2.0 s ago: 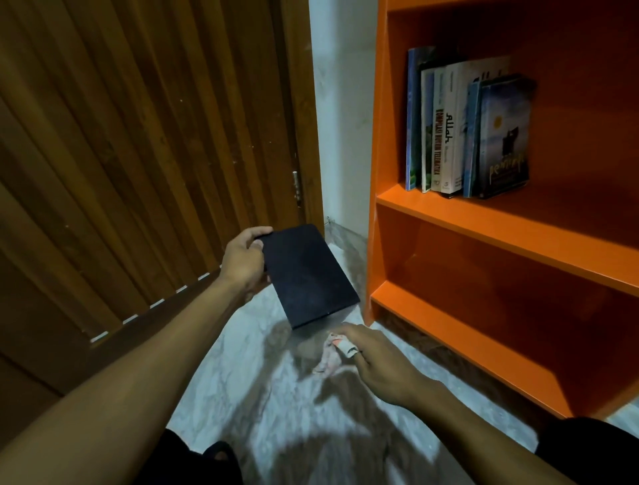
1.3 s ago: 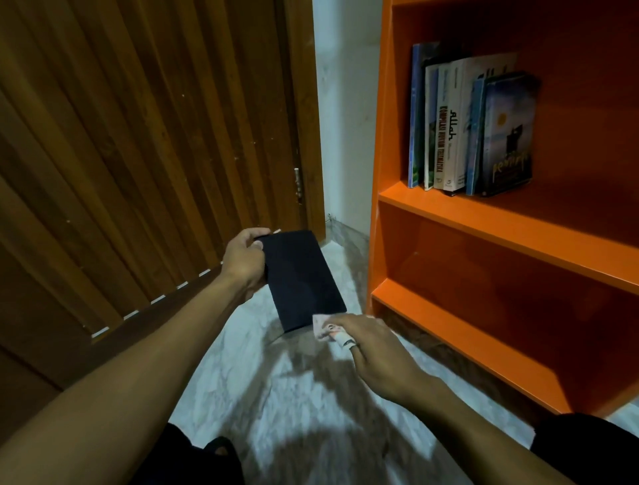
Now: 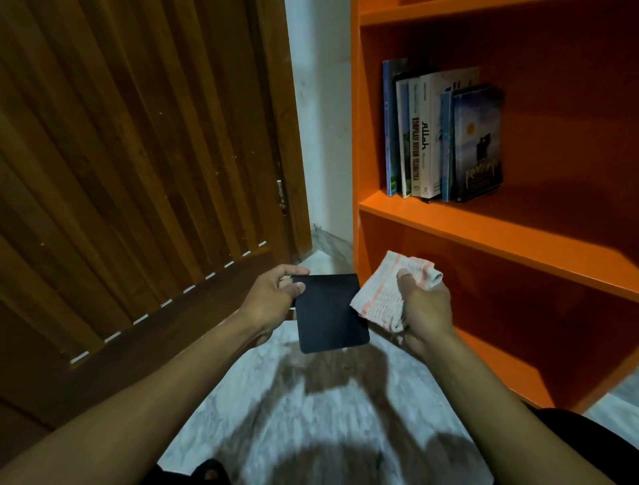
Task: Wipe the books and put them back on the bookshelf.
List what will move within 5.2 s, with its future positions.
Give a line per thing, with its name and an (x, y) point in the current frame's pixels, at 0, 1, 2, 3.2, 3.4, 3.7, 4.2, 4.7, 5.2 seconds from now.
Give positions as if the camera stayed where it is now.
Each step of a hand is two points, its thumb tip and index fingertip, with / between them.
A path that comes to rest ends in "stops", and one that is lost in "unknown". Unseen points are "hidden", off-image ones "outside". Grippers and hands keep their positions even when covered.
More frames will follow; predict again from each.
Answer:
black metal bookend: (330, 312) (323, 287) (317, 340) (403, 241) (455, 198) (521, 176) (571, 207) (537, 222) (509, 214)
white rag with red stripes: (391, 290) (332, 339) (370, 393) hidden hidden hidden hidden hidden hidden
bunch of books: (439, 134) (439, 134) (439, 134) (439, 134) (439, 134) (439, 134) (439, 134) (436, 110) (432, 115)
left hand: (299, 282)/(309, 274) (283, 260)/(297, 256) (286, 297)/(296, 292) (392, 289)/(424, 273) (428, 256)/(467, 243) (481, 213)/(499, 212) (442, 183)/(415, 140) (463, 135)/(392, 131) (471, 131)/(400, 124)
right hand: (403, 274)/(401, 269) (331, 358)/(313, 349) (368, 398)/(371, 399) (411, 175)/(419, 184) (461, 141)/(486, 120) (541, 125)/(572, 97) (594, 169)/(594, 173) (547, 179)/(567, 162) (507, 181)/(545, 144)

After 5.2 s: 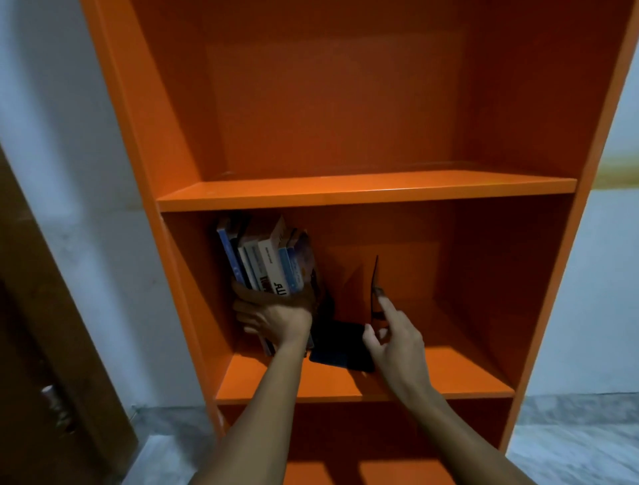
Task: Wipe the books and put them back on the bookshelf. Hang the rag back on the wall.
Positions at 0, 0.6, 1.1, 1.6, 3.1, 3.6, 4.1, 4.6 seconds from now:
black metal bookend: (361, 332) (311, 298) (295, 292) (296, 284) hidden (296, 321) (296, 321) hidden
bunch of books: (272, 275) (253, 282) (252, 277) (252, 276) hidden (252, 329) stops
left hand: (312, 280)/(235, 285) (287, 300)/(211, 285) (275, 335)/(261, 278) (272, 337)/(267, 282) outside outside (326, 448)/(327, 468) (357, 7)/outside
right hand: (366, 325)/(379, 287) (310, 333)/(317, 309) (305, 332)/(301, 291) (303, 323)/(305, 301) outside outside (355, 448)/(354, 447) outside

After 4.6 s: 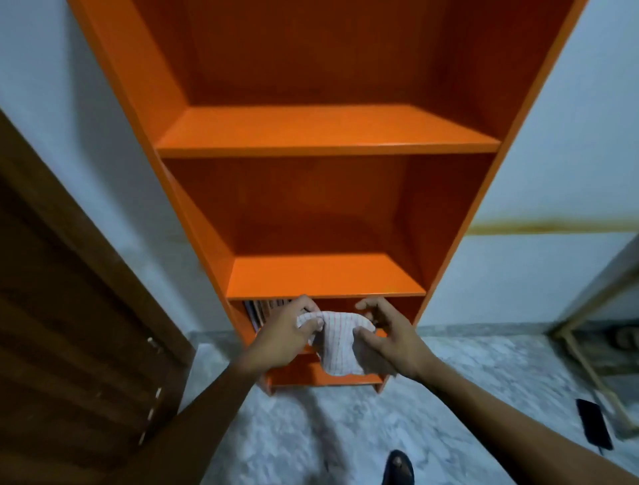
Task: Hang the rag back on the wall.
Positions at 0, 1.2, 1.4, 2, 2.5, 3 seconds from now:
white rag with red stripes: (341, 342) outside outside outside outside outside
left hand: (319, 319)/(318, 321) outside outside outside outside outside
right hand: (359, 329)/(358, 317) outside outside outside outside outside

